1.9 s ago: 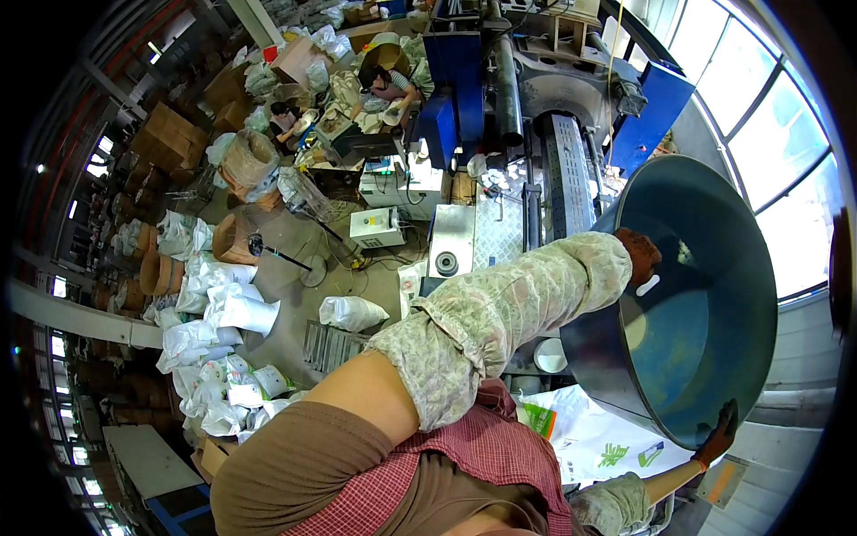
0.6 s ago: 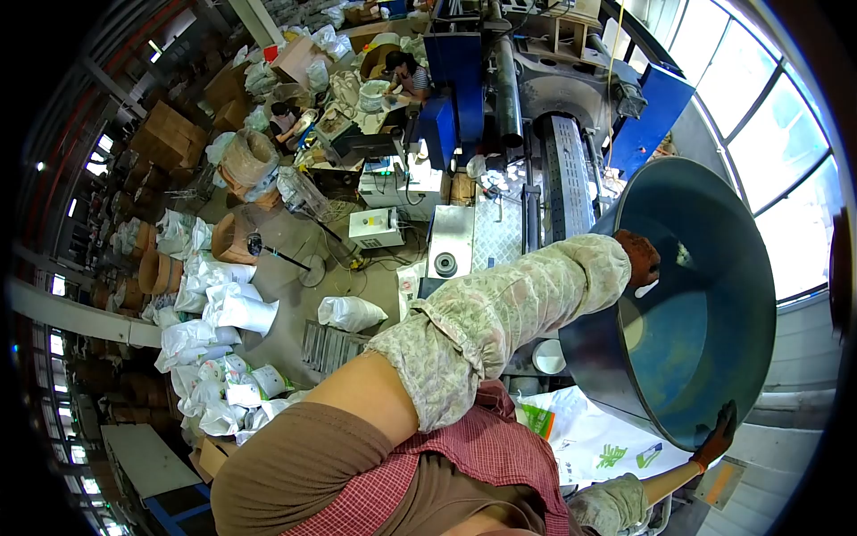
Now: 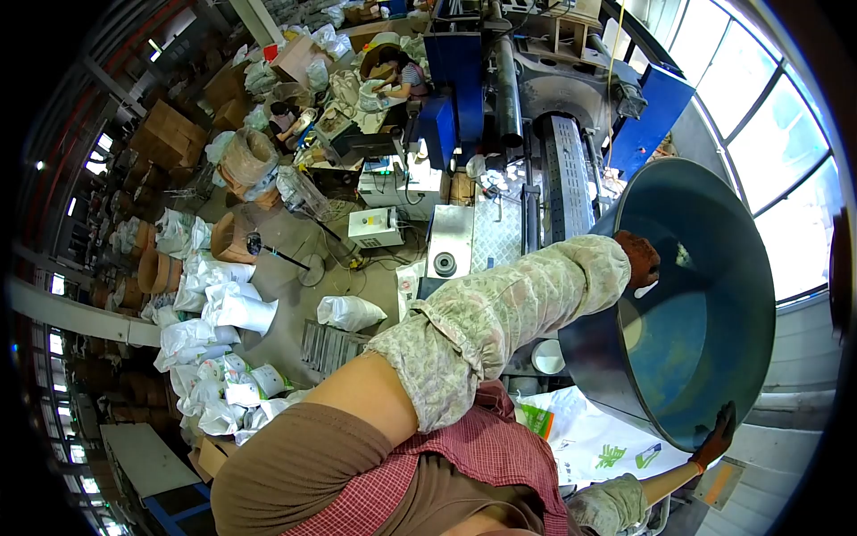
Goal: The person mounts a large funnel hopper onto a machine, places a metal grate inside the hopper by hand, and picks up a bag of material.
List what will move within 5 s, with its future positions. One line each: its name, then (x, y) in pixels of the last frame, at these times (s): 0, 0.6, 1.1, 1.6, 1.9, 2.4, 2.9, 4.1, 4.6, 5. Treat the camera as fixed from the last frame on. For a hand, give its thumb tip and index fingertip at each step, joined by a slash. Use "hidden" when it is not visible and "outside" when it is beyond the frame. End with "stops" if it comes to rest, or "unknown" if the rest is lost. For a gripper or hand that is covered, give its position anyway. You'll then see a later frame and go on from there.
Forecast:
large blue-green metal funnel hopper: (672, 307) (673, 306) (673, 307) (673, 307) (673, 306) (673, 306) (672, 307) (680, 309) (686, 312) (688, 316)
left hand: (653, 276)/(647, 268) (653, 276)/(648, 267) (653, 276)/(646, 268) (653, 275)/(647, 266) (652, 276)/(646, 267) (653, 276)/(647, 267) (651, 274)/(645, 265) (633, 275)/(642, 262) (629, 277)/(631, 257) (623, 267)/(619, 254)

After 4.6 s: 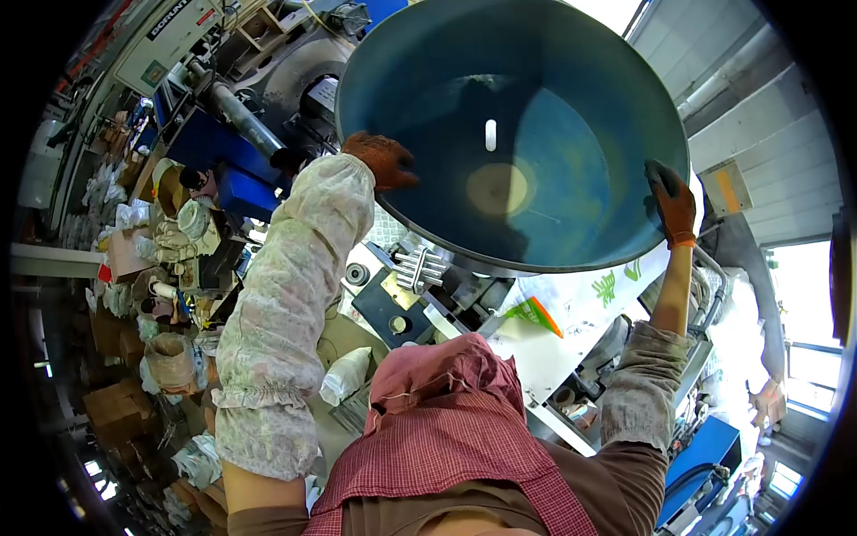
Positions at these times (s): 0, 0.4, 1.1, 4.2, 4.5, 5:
left hand: (415, 182)/(407, 160) (405, 179)/(396, 169) (400, 167)/(393, 160) unknown

